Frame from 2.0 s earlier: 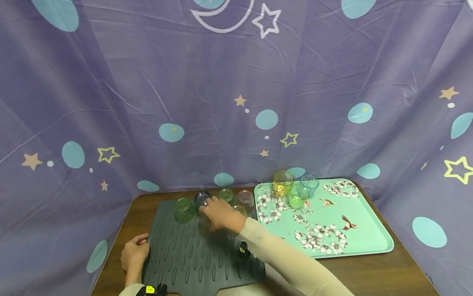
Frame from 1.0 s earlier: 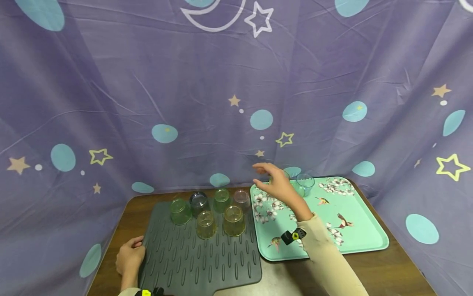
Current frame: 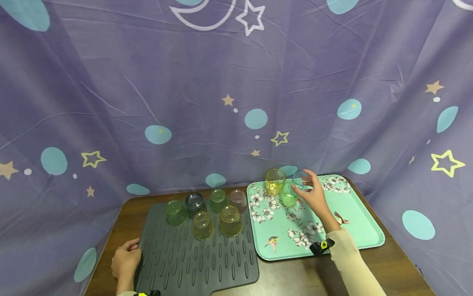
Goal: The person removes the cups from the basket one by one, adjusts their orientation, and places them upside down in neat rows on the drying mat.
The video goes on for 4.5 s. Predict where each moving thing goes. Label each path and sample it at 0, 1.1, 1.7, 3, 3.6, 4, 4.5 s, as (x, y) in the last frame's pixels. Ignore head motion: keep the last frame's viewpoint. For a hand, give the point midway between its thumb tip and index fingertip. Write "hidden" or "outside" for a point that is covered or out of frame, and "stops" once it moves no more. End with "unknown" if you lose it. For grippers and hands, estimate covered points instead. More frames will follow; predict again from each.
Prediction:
right hand: (293, 178) (291, 194) (288, 194) (285, 196) (285, 198) stops

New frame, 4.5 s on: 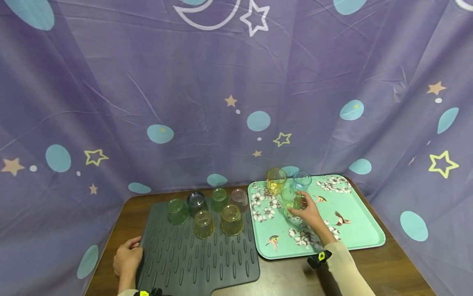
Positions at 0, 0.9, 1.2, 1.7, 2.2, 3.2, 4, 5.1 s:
green glass cup: (292, 197) (292, 193) (291, 192) (290, 190) (285, 187) (266, 180) (241, 179) (218, 187)
right hand: (287, 200) (286, 195) (285, 193) (284, 190) (281, 186) (262, 180) (237, 179) (210, 185)

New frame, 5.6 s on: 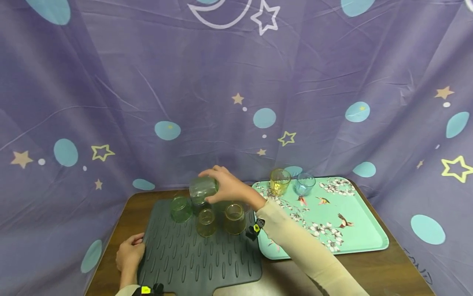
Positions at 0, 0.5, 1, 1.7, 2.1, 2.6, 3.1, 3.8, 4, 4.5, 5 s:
green glass cup: (202, 189) (187, 196) (180, 206) (175, 218) (176, 222) (178, 226) (180, 228) (179, 228) (179, 228) (183, 226) (183, 226)
right hand: (196, 188) (183, 195) (176, 207) (169, 219) (171, 222) (172, 225) (173, 226) (171, 228) (171, 230) (166, 227) (190, 200)

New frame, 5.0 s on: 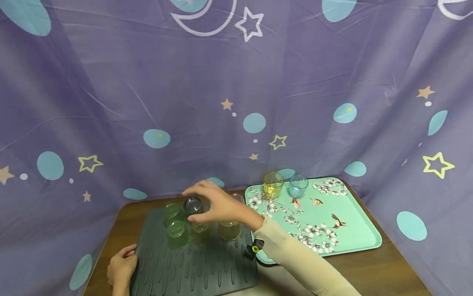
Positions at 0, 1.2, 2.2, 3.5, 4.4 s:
right hand: (181, 206) (300, 163) (303, 177) (294, 187) (294, 190)

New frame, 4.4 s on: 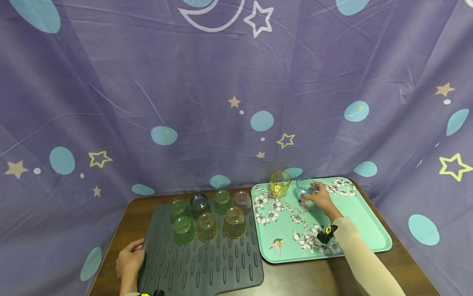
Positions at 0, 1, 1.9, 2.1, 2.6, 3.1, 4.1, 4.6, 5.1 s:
light blue glass cup: (305, 187) (306, 199) (306, 193) (305, 192) (302, 189) (300, 189) (283, 182) (262, 178) (241, 183)
right hand: (301, 189) (303, 198) (303, 191) (303, 190) (299, 186) (298, 186) (283, 177) (261, 176) (237, 179)

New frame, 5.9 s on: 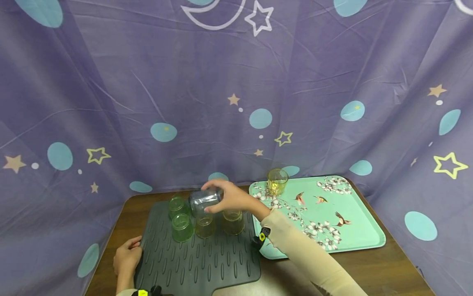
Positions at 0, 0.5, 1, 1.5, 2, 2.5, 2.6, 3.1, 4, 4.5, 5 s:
light blue glass cup: (205, 201) (189, 216) (185, 224) (180, 235) (180, 244) (181, 250) stops
right hand: (198, 201) (185, 216) (180, 224) (174, 236) (175, 244) (175, 251) (176, 250) (175, 252) (171, 253) (172, 254) (166, 257)

